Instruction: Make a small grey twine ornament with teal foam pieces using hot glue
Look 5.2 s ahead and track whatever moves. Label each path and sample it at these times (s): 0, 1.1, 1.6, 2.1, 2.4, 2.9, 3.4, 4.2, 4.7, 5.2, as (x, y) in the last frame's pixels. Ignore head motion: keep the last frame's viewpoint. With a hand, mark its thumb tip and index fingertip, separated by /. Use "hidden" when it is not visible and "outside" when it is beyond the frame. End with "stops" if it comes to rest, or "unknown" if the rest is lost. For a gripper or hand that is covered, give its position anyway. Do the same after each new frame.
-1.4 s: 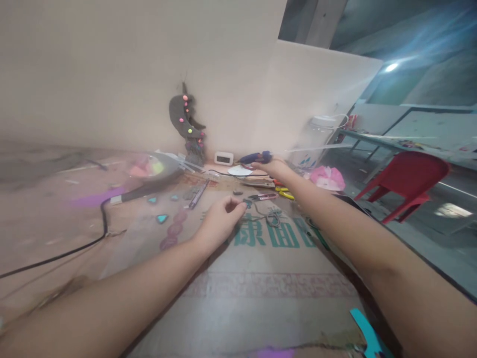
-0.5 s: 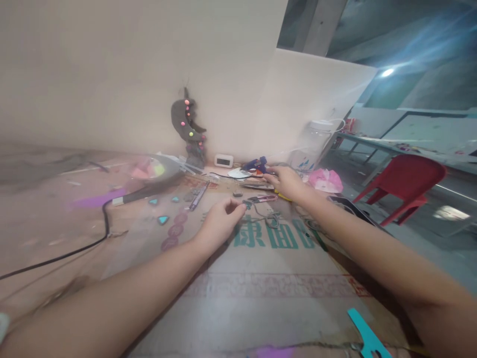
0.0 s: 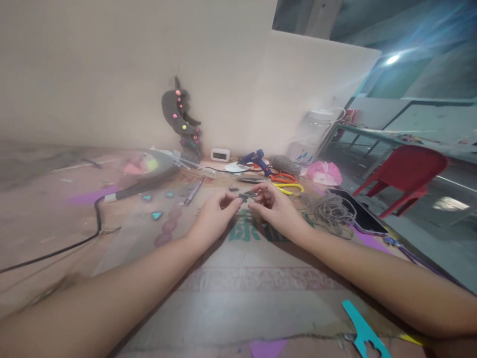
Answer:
left hand: (242, 200)/(239, 206) (245, 199)/(243, 206) (243, 198)/(241, 205) (248, 202)/(244, 205) (246, 200)/(245, 199) (246, 201)/(245, 205) (235, 191)/(238, 191) (227, 192)/(228, 205) (243, 198)/(240, 203) (235, 190)/(234, 205)
right hand: (249, 204)/(252, 193) (250, 197)/(249, 212) (250, 199)/(254, 205) (248, 200)/(250, 202) (249, 203)/(249, 206) (248, 205)/(248, 208) (248, 202)/(249, 204) stops

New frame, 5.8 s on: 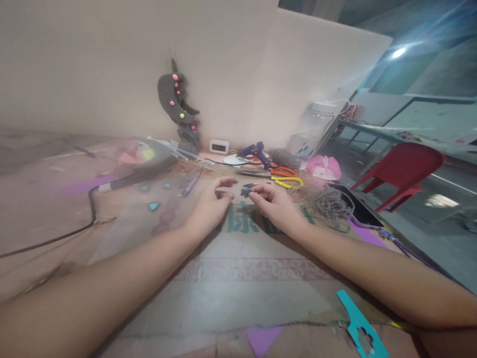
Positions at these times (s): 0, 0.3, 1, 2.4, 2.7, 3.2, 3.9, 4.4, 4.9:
blue hot glue gun: (253, 148) (253, 148) (253, 148) (253, 148) (253, 148) (253, 148) (253, 148) (253, 150) (266, 144)
left hand: (237, 189)/(237, 186) (244, 190)/(244, 192) (258, 209)/(258, 218) (242, 191)/(241, 197) (241, 191)/(239, 197) (243, 193)/(241, 199) (244, 194)/(244, 199) (243, 193)/(242, 198) (242, 192)/(241, 197)
right hand: (247, 194)/(249, 197) (247, 195)/(248, 197) (255, 184)/(257, 187) (247, 194)/(248, 194) (251, 195)/(252, 193) (253, 193)/(250, 198) (265, 175)/(263, 172) (252, 158)/(257, 154) (260, 157)/(261, 161)

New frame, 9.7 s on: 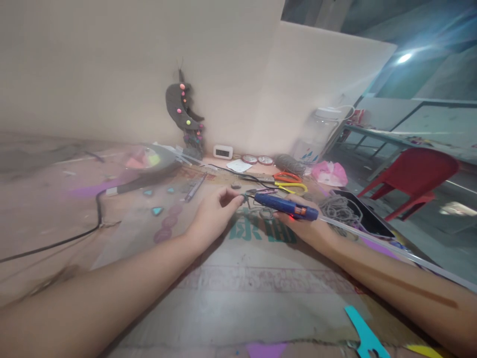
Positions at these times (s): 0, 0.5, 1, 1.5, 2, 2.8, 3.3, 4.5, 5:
blue hot glue gun: (284, 206) (283, 205) (283, 204) (301, 185) (267, 149) (256, 155) stops
right hand: (272, 213)/(282, 214) (271, 213)/(281, 214) (272, 211)/(283, 213) (289, 192)/(287, 202) (262, 156)/(264, 158) (260, 170)/(265, 171) (246, 212)/(256, 198) (256, 202)/(254, 199) (259, 200)/(255, 205)

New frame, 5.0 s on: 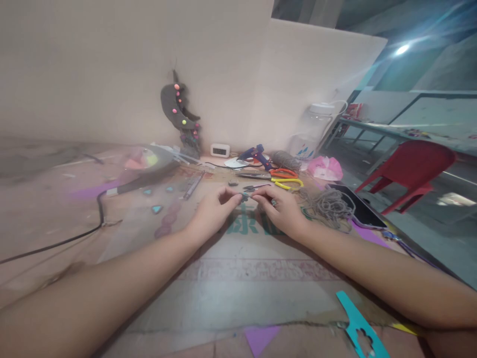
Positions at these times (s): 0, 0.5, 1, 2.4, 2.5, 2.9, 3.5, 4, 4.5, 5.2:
small grey twine and teal foam ornament: (244, 197) (244, 197) (245, 197) (248, 197) (248, 197) (247, 198) (248, 198) (248, 197) (251, 201) (252, 204)
left hand: (243, 196)/(240, 201) (242, 195)/(239, 201) (243, 196)/(240, 202) (247, 198)/(243, 202) (247, 197)/(243, 202) (246, 197)/(242, 201) (247, 199)/(244, 203) (247, 201)/(250, 201) (250, 204)/(253, 201) (251, 205)/(255, 202)

